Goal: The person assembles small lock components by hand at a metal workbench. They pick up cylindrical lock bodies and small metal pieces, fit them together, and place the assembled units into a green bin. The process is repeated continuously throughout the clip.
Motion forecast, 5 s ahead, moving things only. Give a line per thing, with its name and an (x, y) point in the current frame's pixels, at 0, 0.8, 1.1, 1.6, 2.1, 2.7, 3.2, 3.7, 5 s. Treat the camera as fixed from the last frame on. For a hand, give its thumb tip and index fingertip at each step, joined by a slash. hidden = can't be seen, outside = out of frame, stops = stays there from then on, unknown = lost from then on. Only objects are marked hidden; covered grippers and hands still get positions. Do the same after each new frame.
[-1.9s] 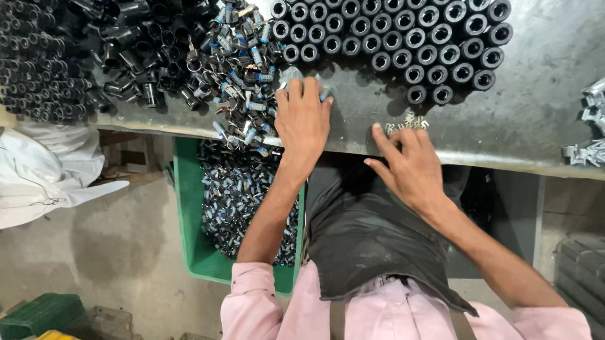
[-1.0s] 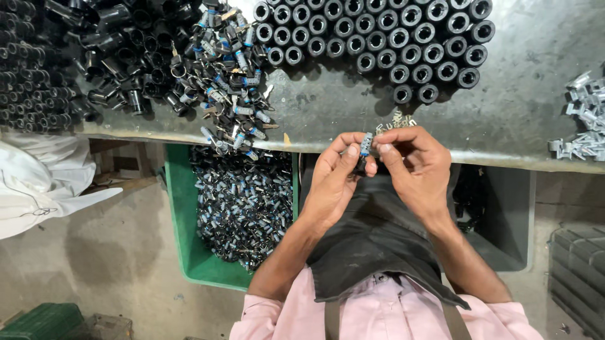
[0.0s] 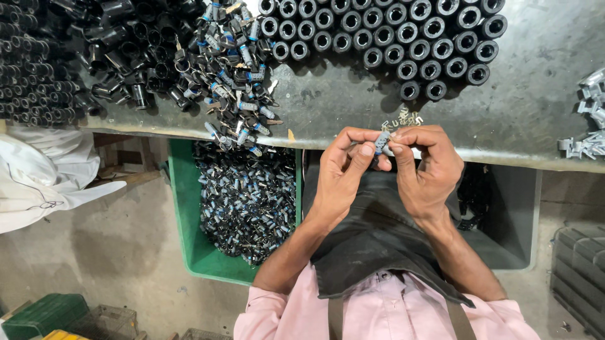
grey and blue lock core with key: (382, 143) (422, 153) (419, 146) (384, 128) (389, 144) hidden hidden hidden hidden
grey and blue lock core with key: hidden hidden hidden hidden hidden hidden (358, 125) (390, 135) (388, 149)
black cylindrical lock housing: (372, 58) (372, 58) (377, 61) (374, 121) (399, 150) hidden hidden hidden hidden
black cylindrical lock housing: (410, 91) (410, 91) (410, 91) (410, 91) (410, 91) (410, 91) (410, 91) (410, 91) (416, 150)
left hand: (371, 146)/(380, 138) (389, 128)/(385, 122) (382, 66)/(376, 57) (369, 134)/(387, 103) (382, 142)/(391, 127) (247, 77)/(248, 69) (350, 126)/(351, 114) (377, 135)/(389, 126) (389, 141)/(404, 122)
right hand: (394, 140)/(405, 137) (436, 151)/(414, 142) (426, 142)/(412, 138) (393, 134)/(392, 120) (395, 152)/(397, 140) (395, 155)/(395, 124) (399, 159)/(398, 146) (402, 138)/(416, 137) (400, 150)/(409, 141)

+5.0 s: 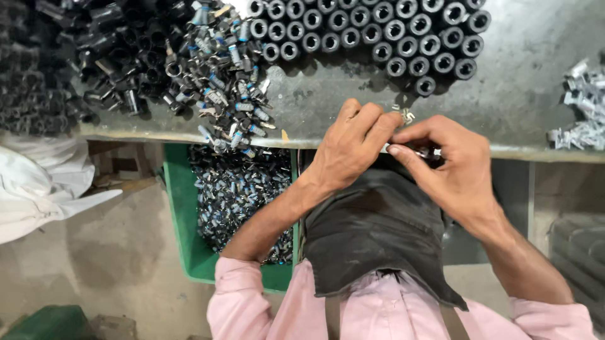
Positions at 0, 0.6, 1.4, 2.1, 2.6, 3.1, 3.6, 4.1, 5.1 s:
grey and blue lock core with key: hidden hidden (253, 93) (361, 131) (402, 130) (370, 136) hidden hidden hidden
black cylindrical lock housing: (289, 51) (289, 51) (289, 51) (289, 51) (295, 52) (347, 136) (369, 147) (446, 157) hidden
left hand: (389, 141)/(404, 121) (370, 163)/(375, 158) (252, 81)/(248, 79) (354, 140)/(359, 127) (305, 56)/(292, 57) (355, 149)/(364, 121) (364, 150)/(379, 129) (250, 99)/(244, 90) (340, 127)/(344, 113)
right hand: (400, 150)/(409, 140) (486, 185)/(488, 158) (355, 160)/(355, 148) (373, 134)/(383, 125) (400, 128)/(392, 121) (371, 144)/(371, 130) (379, 160)/(378, 148) (438, 169)/(434, 147) (405, 131)/(414, 124)

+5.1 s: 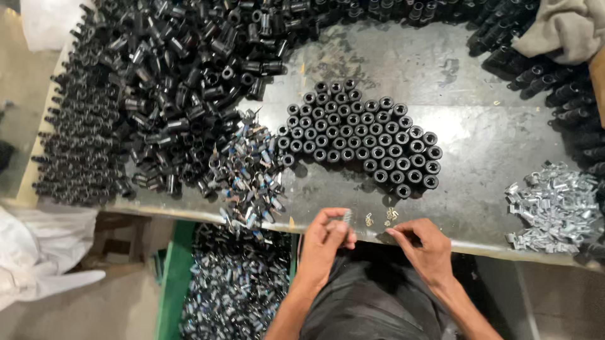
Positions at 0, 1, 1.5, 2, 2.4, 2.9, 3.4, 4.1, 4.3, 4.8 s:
grey and blue lock core with key: (346, 218) (363, 217) (377, 232) (400, 234) (377, 222) (372, 226) (378, 238) hidden hidden hidden
black cylindrical lock housing: (288, 160) (288, 160) (288, 160) (309, 167) (352, 209) (384, 228) (392, 236) (394, 244) (389, 249) (474, 280)
left hand: (344, 224)/(346, 214) (353, 218)/(363, 215) (373, 237)/(372, 236) (314, 173)/(305, 170) (358, 215)/(358, 201) (364, 224)/(370, 210) (370, 235)/(376, 222) (384, 261)/(385, 219) (385, 258)/(388, 237) (293, 182)/(279, 181)
right hand: (392, 233)/(398, 228) (375, 217)/(380, 213) (380, 231)/(370, 226) (399, 238)/(388, 231) (381, 231)/(376, 213) (374, 234)/(378, 225) (382, 242)/(385, 231) (392, 246)/(393, 237) (389, 245)/(384, 239) (479, 274)/(464, 265)

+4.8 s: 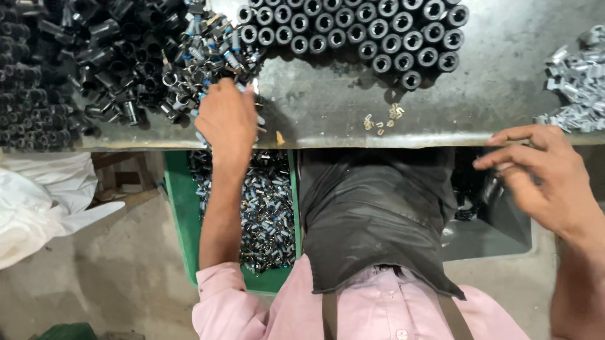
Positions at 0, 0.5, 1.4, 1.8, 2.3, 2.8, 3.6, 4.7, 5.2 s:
grey and blue lock core with key: hidden (290, 94) (371, 136) (387, 154) (366, 123) (357, 146) hidden hidden hidden
black cylindrical lock housing: (300, 44) (300, 44) (300, 44) (293, 81) (335, 119) (375, 147) hidden hidden hidden
black cylindrical lock housing: (318, 44) (318, 44) (318, 44) (309, 83) hidden hidden (356, 103) (362, 136) (348, 104)
left hand: (252, 87)/(232, 89) (289, 100)/(291, 93) (363, 142)/(365, 139) (319, 92)/(310, 83) (346, 126)/(343, 111) (345, 144)/(356, 124) (353, 119)/(358, 90) (365, 142)/(357, 122) (362, 110)/(348, 92)
right hand: (496, 168)/(478, 160) (384, 153)/(387, 144) (374, 138)/(368, 127) (387, 157)/(375, 153) (373, 133)/(371, 120) (357, 146)/(363, 136) (430, 170)/(430, 151) (383, 141)/(380, 128) (376, 163)/(376, 131)

